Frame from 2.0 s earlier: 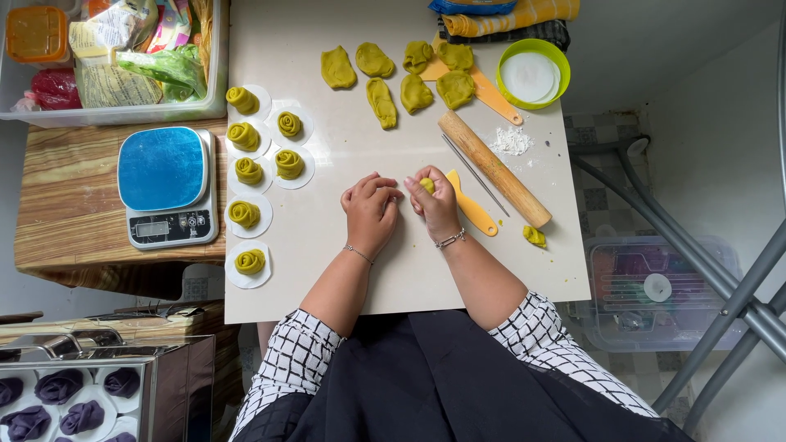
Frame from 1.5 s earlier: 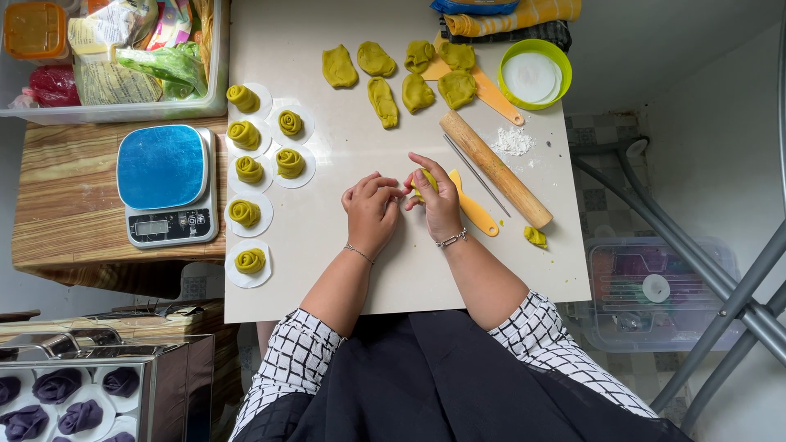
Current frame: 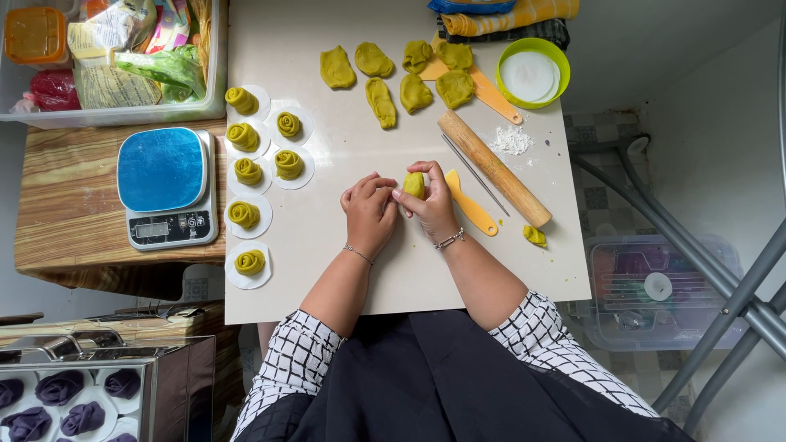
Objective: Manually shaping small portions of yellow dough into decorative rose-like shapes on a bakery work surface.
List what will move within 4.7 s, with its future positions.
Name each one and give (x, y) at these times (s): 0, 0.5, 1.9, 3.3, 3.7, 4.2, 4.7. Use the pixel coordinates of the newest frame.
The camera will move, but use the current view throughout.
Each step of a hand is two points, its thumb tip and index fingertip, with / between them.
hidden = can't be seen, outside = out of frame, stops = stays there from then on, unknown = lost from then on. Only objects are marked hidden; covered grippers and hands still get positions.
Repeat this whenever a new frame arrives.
right hand: (391, 191)/(411, 169) (410, 174)/(411, 182) (423, 170)/(407, 159) (423, 167)/(410, 190) (428, 165)/(427, 203) (400, 187)/(427, 167) (432, 168)/(420, 152)

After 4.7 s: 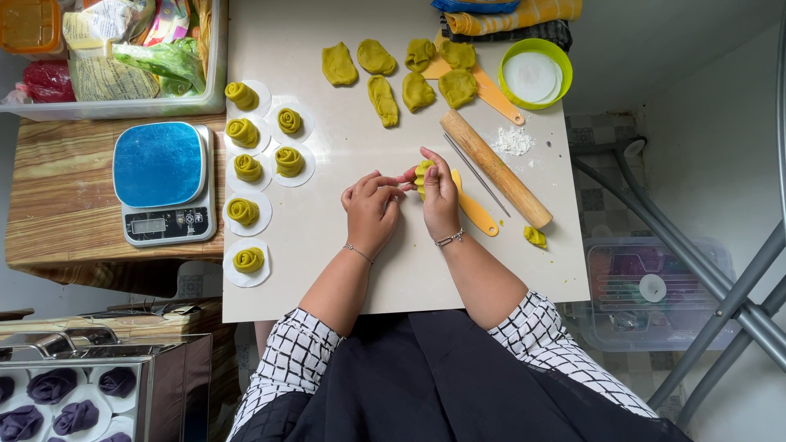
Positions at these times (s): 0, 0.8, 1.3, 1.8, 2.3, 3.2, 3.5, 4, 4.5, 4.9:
small piece of yellow dough: (422, 178) (428, 196) (431, 202) (428, 181) (420, 185) (415, 178) (422, 177) stops
right hand: (435, 167)/(423, 151) (441, 160)/(420, 190) (428, 167)/(427, 193) (414, 172)/(425, 157) (431, 170)/(417, 166) (428, 166)/(420, 150) (414, 173)/(415, 153) (404, 181)/(405, 175) (418, 169)/(410, 156) (413, 175)/(411, 166)

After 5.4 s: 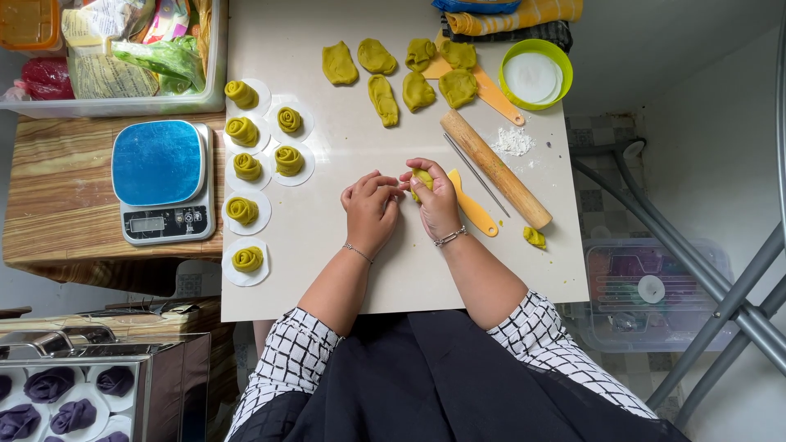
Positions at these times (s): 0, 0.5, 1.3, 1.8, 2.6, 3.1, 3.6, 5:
right hand: (412, 177)/(411, 163) (409, 177)/(412, 154) (399, 186)/(424, 156) (427, 169)/(416, 160) (417, 175)/(421, 167) (414, 176)/(422, 145) (411, 177)/(412, 174) (410, 177)/(409, 176)

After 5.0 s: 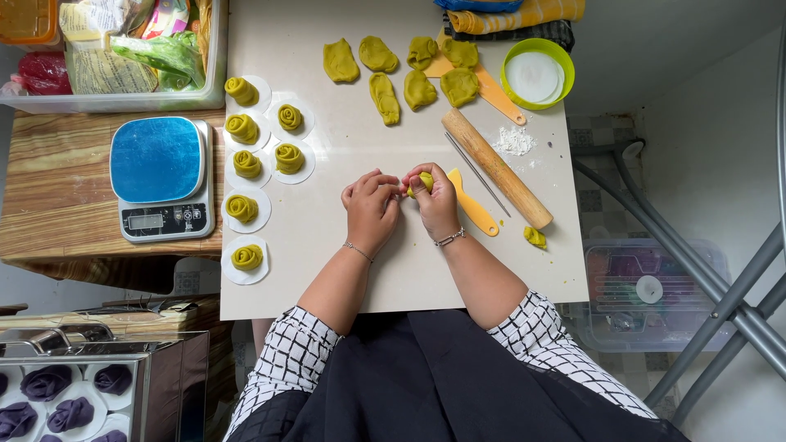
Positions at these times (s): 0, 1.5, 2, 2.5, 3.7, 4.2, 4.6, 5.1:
small piece of yellow dough: (422, 183) (430, 190) (428, 195) (424, 181) (427, 202) (422, 185) stops
right hand: (411, 175)/(410, 175) (416, 172)/(407, 191) (411, 175)/(409, 194) (404, 183)/(424, 165) (432, 165)/(421, 196) (394, 184)/(411, 176) (421, 172)/(418, 160) (402, 194)/(412, 165)

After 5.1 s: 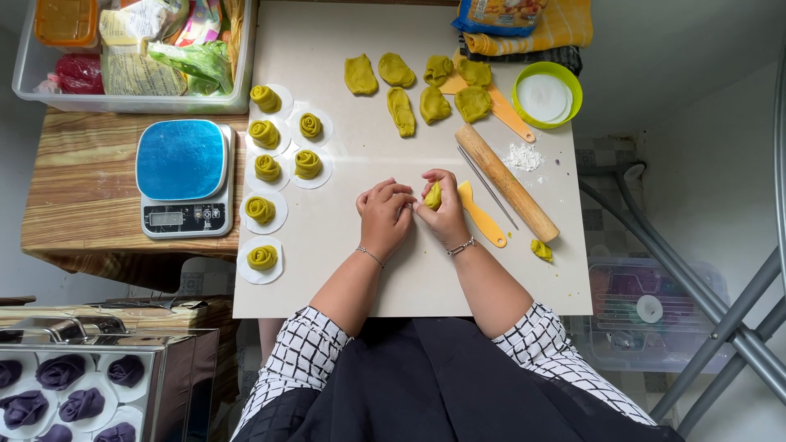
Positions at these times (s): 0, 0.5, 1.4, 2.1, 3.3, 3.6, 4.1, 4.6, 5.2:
small piece of yellow dough: (434, 195) (442, 190) (430, 204) (428, 207) (421, 226) (422, 226) (418, 228) (415, 230) (423, 226)
left hand: (405, 206)/(415, 206) (407, 207)/(414, 207) (378, 223)/(376, 200) (375, 218)/(372, 195) stops
right hand: (417, 203)/(427, 176) (430, 183)/(431, 172) (433, 180)/(414, 189) (420, 207)/(417, 191) (421, 237)/(417, 215) (415, 239)/(421, 217) (414, 238)/(413, 219) (419, 237)/(405, 220) (414, 237)/(422, 214)

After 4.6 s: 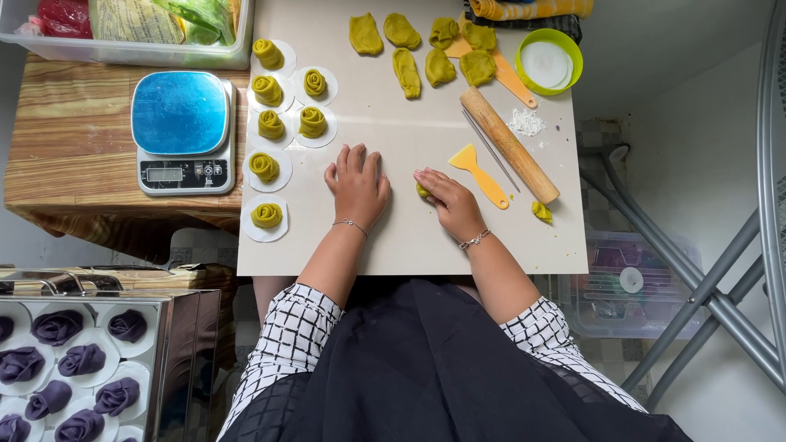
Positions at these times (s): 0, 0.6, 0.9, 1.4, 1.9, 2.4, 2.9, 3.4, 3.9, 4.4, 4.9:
small piece of yellow dough: (422, 189) (429, 186) (426, 188) (430, 192) (433, 193) (436, 193) (439, 193) (431, 203) (433, 197) (436, 192) (428, 212)
right hand: (426, 196)/(413, 178) (420, 197)/(429, 173) (434, 204)/(427, 178) (456, 177)/(452, 162) (413, 227)/(409, 198) (404, 183)/(404, 161) (434, 203)/(435, 176) (411, 232)/(402, 209) (405, 182)/(402, 162) (428, 198)/(426, 174) (427, 219)/(419, 194)

